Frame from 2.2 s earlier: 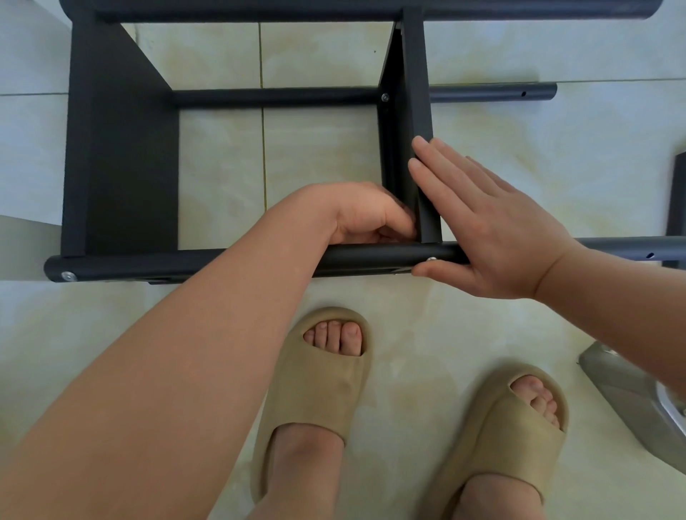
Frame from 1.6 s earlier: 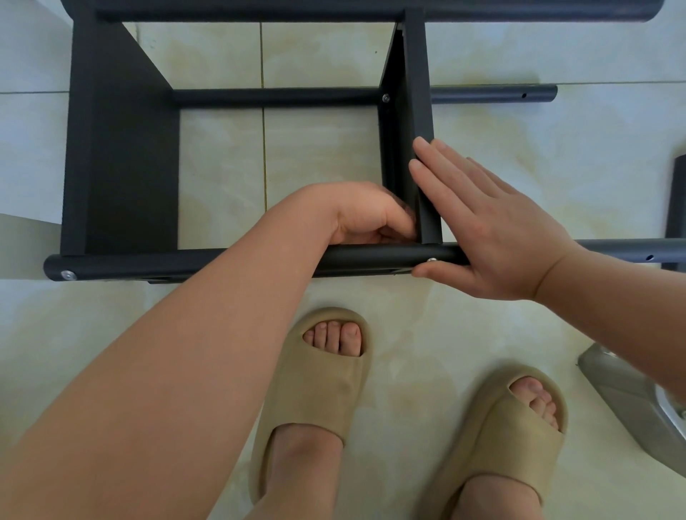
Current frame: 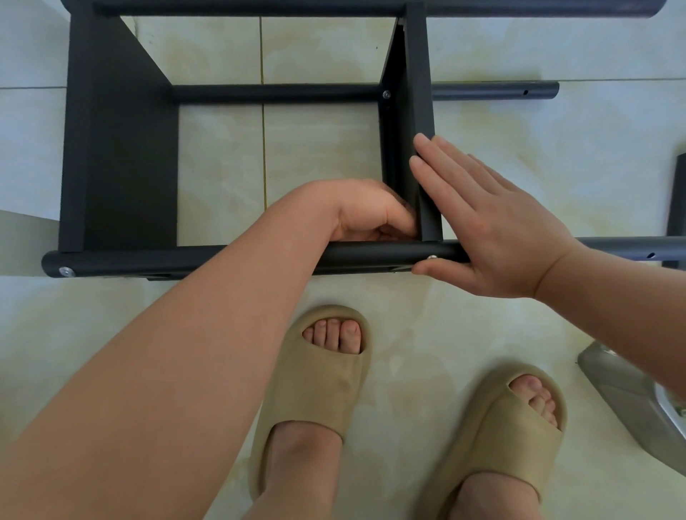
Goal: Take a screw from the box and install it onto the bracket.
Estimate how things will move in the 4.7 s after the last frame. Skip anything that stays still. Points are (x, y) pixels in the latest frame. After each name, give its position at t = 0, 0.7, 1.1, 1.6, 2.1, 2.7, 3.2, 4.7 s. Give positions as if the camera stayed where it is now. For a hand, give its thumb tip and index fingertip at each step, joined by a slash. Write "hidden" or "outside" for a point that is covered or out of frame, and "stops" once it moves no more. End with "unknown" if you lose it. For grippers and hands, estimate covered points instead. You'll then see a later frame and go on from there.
black metal rack frame with two shelves: (412, 121) (410, 122) (410, 121) (409, 121) (410, 121) (410, 121) (410, 121) (419, 133)
left hand: (408, 239)/(420, 242) (407, 241)/(418, 237) (408, 241)/(416, 238) (408, 241)/(419, 244) (409, 241)/(421, 242) (408, 240)/(419, 240) (410, 240)/(423, 240) (362, 118)/(380, 112)

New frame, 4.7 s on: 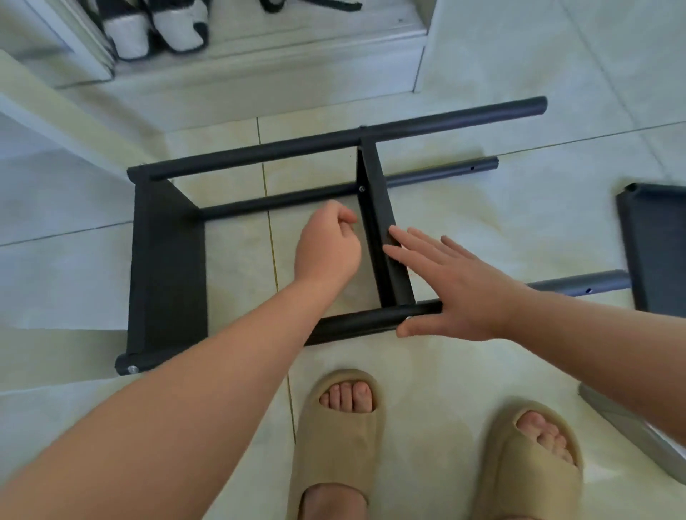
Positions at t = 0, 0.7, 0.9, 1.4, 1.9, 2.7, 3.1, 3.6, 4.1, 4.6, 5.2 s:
black metal rack frame with two shelves: (381, 231) (385, 233) (386, 232) (411, 138) (386, 42) (357, 137) (362, 176) (351, 127) (350, 124) (348, 111) (348, 111)
left hand: (341, 221)/(354, 215) (399, 150)/(411, 117) (397, 135)/(418, 106) outside unknown
right hand: (395, 329)/(387, 238) (468, 305)/(465, 298) (470, 310)/(473, 303) (571, 253)/(576, 218) outside outside unknown

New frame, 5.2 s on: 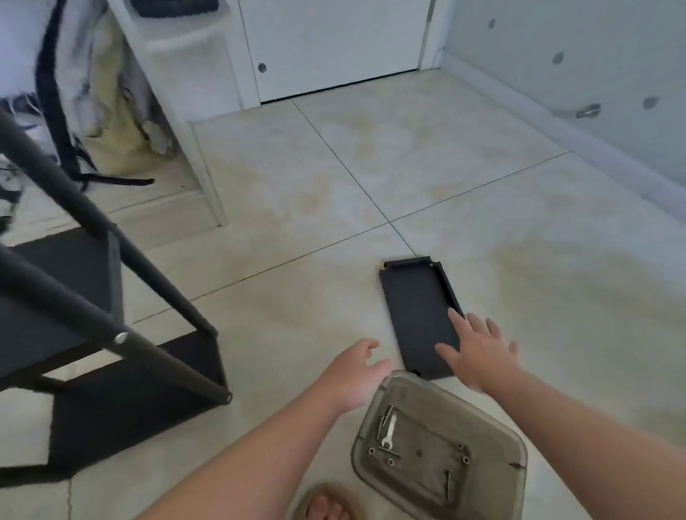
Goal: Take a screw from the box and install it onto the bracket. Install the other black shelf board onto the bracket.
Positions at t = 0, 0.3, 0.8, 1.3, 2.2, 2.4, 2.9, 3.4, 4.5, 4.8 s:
black shelf board: (421, 313) (422, 312) (414, 304) (459, 265) hidden hidden hidden hidden hidden hidden
left hand: (395, 359)/(379, 340) (412, 344)/(394, 337) (394, 324)/(390, 323) (400, 271)/(387, 276) unknown
right hand: (440, 338)/(454, 303) (435, 335)/(457, 314) (441, 325)/(447, 336) (509, 288)/(489, 289) unknown

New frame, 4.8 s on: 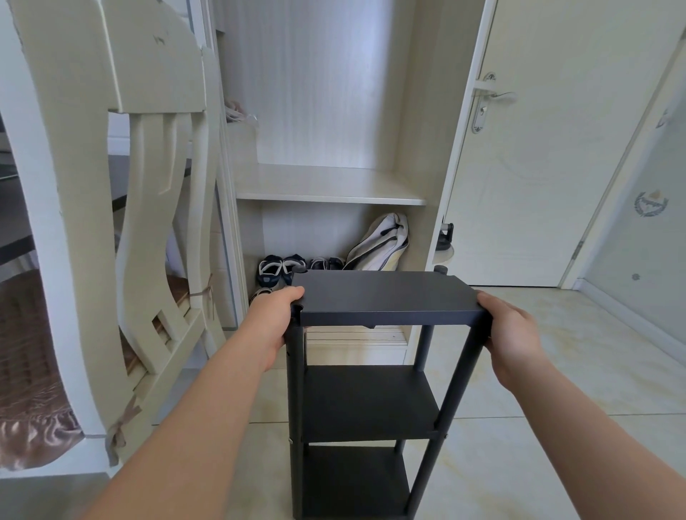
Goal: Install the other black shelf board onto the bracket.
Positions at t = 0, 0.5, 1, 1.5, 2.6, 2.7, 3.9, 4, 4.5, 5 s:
black metal rack frame with two shelves: (367, 402) (367, 402) (367, 402) (367, 402) (367, 402) (367, 402) (372, 414) (374, 414) (378, 417) (383, 420)
black shelf board: (386, 296) (386, 295) (389, 299) (389, 299) (391, 287) (392, 288) (387, 308) (391, 307) (397, 310) (393, 301)
left hand: (303, 289)/(306, 292) (302, 290)/(308, 291) (304, 292)/(307, 296) (307, 291)/(310, 296) (304, 278)/(314, 280) (306, 279)/(316, 281) (319, 312)/(298, 334) (323, 308)/(305, 334) (320, 309)/(298, 320) (385, 324)/(381, 337)
right hand: (477, 297)/(469, 298) (479, 299)/(463, 303) (478, 297)/(471, 304) (479, 301)/(479, 310) (483, 297)/(482, 299) (482, 298)/(480, 300) (481, 315)/(486, 329) (483, 317)/(489, 332) (492, 336)/(494, 347) (454, 332)/(458, 362)

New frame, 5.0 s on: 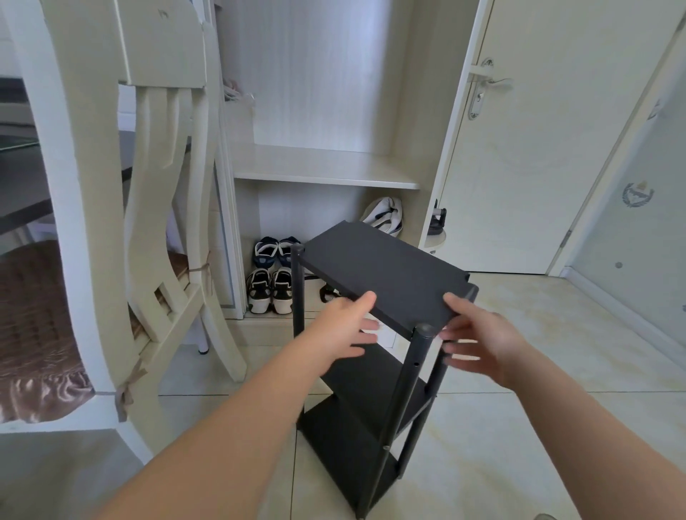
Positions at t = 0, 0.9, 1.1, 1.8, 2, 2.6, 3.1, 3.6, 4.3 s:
black metal rack frame with two shelves: (372, 386) (353, 379) (352, 378) (351, 381) (352, 384) (373, 375) (379, 372) (370, 384) (369, 384)
black shelf board: (384, 273) (360, 268) (359, 268) (358, 270) (357, 271) (394, 273) (394, 271) (390, 279) (390, 279)
left hand: (376, 293)/(372, 306) (338, 292)/(339, 304) (336, 291)/(335, 300) (335, 292)/(329, 299) (373, 303)/(338, 308) (358, 292)/(321, 298) (371, 286)/(358, 303) (321, 288)/(324, 294) (316, 283)/(324, 280)
right hand: (439, 302)/(441, 330) (410, 284)/(405, 298) (408, 287)/(405, 298) (412, 295)/(410, 302) (412, 291)/(407, 301) (419, 289)/(414, 303) (431, 282)/(430, 297) (478, 272)/(479, 282) (461, 285)/(465, 293)

